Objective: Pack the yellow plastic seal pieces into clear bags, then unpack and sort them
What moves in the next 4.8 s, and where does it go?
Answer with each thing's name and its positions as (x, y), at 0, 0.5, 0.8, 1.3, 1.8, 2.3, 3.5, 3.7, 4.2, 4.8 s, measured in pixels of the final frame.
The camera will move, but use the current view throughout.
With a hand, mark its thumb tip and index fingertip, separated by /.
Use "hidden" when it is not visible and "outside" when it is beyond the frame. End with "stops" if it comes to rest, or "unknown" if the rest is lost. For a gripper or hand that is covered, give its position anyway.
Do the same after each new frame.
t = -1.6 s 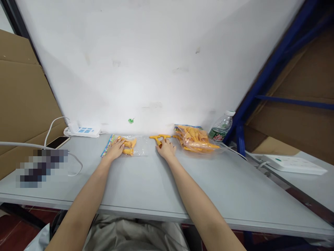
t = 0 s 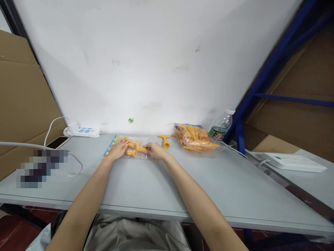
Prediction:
yellow plastic seal piece: (143, 150) (144, 147) (139, 150) (138, 151) (134, 152) (133, 152) hidden hidden hidden hidden
yellow plastic seal piece: (165, 142) (165, 142) (165, 142) (165, 142) (165, 142) (165, 142) (153, 144) (147, 147) (142, 149) (137, 149)
left hand: (126, 144)/(128, 141) (127, 144)/(129, 141) (127, 142)/(129, 141) (124, 137)/(130, 138) (123, 141)/(124, 138) (122, 149)/(120, 149) (117, 146)/(115, 146) (119, 146)/(117, 147) (120, 146)/(119, 147) (121, 144)/(121, 149)
right hand: (147, 151)/(142, 150) (146, 149)/(143, 146) (142, 153)/(138, 149) (143, 154)/(139, 152) (139, 150)/(137, 150) (137, 149)/(136, 146) (154, 147)/(150, 143) (148, 150)/(144, 146) (143, 150)/(141, 147) (139, 151)/(138, 149)

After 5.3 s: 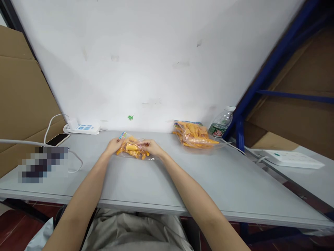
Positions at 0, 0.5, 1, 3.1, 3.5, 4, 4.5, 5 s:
clear plastic bag with colorful header: (133, 148) (135, 146) (133, 147) (130, 147) (136, 150) (140, 153) (137, 157) (137, 158)
bunch of yellow plastic seal pieces: (133, 149) (135, 148) (133, 148) (130, 147) (136, 150) (141, 155) (136, 158) (137, 160)
left hand: (124, 138)/(122, 145) (128, 140)/(123, 141) (126, 138)/(122, 141) (120, 137)/(121, 134) (123, 137)/(125, 140) (130, 142)/(130, 138) (128, 141)/(127, 143) (129, 140)/(126, 140)
right hand: (138, 147)/(136, 146) (144, 145)/(144, 144) (141, 147)/(141, 144) (143, 143)/(148, 145) (155, 138)/(154, 138) (152, 138)/(155, 138) (145, 141)/(149, 142) (146, 142)/(149, 142)

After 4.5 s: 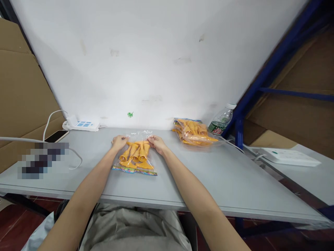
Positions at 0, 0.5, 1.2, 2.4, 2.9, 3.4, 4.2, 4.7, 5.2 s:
clear plastic bag with colorful header: (136, 153) (137, 154) (137, 156) (138, 157) (161, 118) (195, 124) stops
bunch of yellow plastic seal pieces: (136, 155) (136, 157) (137, 157) (139, 156) (162, 118) (195, 124) stops
left hand: (128, 138)/(127, 140) (129, 137)/(126, 137) (124, 142)/(124, 142) (124, 134)/(125, 128) (115, 137)/(114, 132) (116, 137)/(115, 132) (126, 143)/(128, 140) (126, 143)/(127, 139) (114, 136)/(112, 132)
right hand: (145, 138)/(149, 139) (146, 139)/(148, 139) (151, 142)/(150, 142) (146, 143)/(147, 144) (175, 118)/(175, 118) (194, 123)/(200, 124) (156, 143)/(154, 137) (154, 143)/(151, 140) (154, 143)/(151, 140)

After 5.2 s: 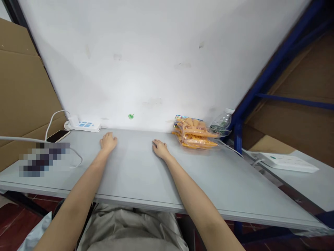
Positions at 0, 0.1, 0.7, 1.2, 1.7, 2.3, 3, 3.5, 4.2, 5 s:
clear plastic bag with colorful header: (194, 127) (194, 127) (194, 127) (194, 127) (194, 127) (194, 127) (193, 127) (172, 129) (143, 139) (141, 141)
bunch of yellow plastic seal pieces: (194, 127) (194, 127) (194, 127) (194, 127) (194, 127) (194, 127) (193, 127) (174, 131) (143, 139) (141, 141)
left hand: (115, 137)/(112, 133) (105, 135)/(99, 130) (81, 139)/(71, 134) (98, 138)/(92, 131) (138, 145)/(139, 140) (136, 146)/(138, 142) (137, 146)/(139, 142) (135, 144)/(137, 139) (126, 142)/(131, 136) (128, 134)/(129, 137)
right hand: (153, 145)/(151, 142) (153, 145)/(151, 142) (153, 145)/(151, 142) (153, 145)/(151, 142) (153, 145)/(151, 142) (166, 131)/(163, 131) (184, 124)/(175, 126) (156, 130)/(151, 135) (157, 137)/(157, 138) (149, 159)/(145, 138)

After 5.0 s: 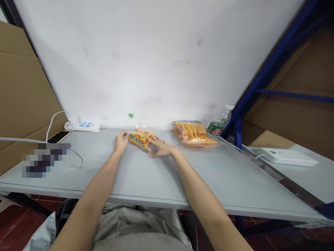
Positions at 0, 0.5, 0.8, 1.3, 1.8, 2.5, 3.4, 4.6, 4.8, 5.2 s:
clear plastic bag with colorful header: (141, 139) (141, 134) (143, 134) (149, 127) (150, 124) (149, 117) (141, 131) (144, 143) stops
bunch of yellow plastic seal pieces: (142, 140) (141, 135) (143, 135) (150, 128) (152, 131) (156, 138) stops
left hand: (129, 133)/(129, 136) (132, 133)/(130, 133) (138, 138)/(134, 144) (142, 125)/(142, 128) (143, 118)/(141, 121) (138, 107)/(138, 109) (130, 131)/(131, 135) (131, 129)/(131, 134) (129, 129)/(129, 134) (134, 132)/(130, 126)
right hand: (150, 157)/(146, 137) (154, 136)/(149, 134) (156, 132)/(152, 131) (160, 122)/(157, 125) (160, 112)/(161, 118) (158, 99)/(158, 104) unknown

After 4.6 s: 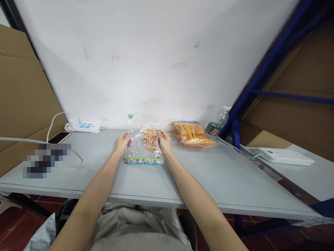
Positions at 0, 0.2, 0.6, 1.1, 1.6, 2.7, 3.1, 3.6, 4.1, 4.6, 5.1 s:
clear plastic bag with colorful header: (144, 144) (142, 144) (143, 146) (142, 144) (137, 138) (151, 129) (139, 134) (125, 128) (99, 96) (92, 112) (86, 125)
left hand: (131, 130)/(131, 135) (129, 130)/(129, 135) (133, 132)/(129, 127) (129, 136)/(126, 124) (123, 135)/(117, 125) (139, 149)/(144, 134) (136, 150)/(145, 142) (126, 141)/(129, 131) (82, 100)/(71, 81) (99, 130)/(98, 118) (98, 138)/(92, 134)
right hand: (157, 130)/(157, 131) (156, 131)/(157, 135) (157, 129)/(157, 135) (153, 132)/(154, 127) (150, 135)/(148, 130) (157, 133)/(156, 125) (144, 144)/(141, 139) (144, 148)/(142, 139) (145, 149)/(142, 140) (144, 149)/(141, 141) (144, 149)/(141, 143)

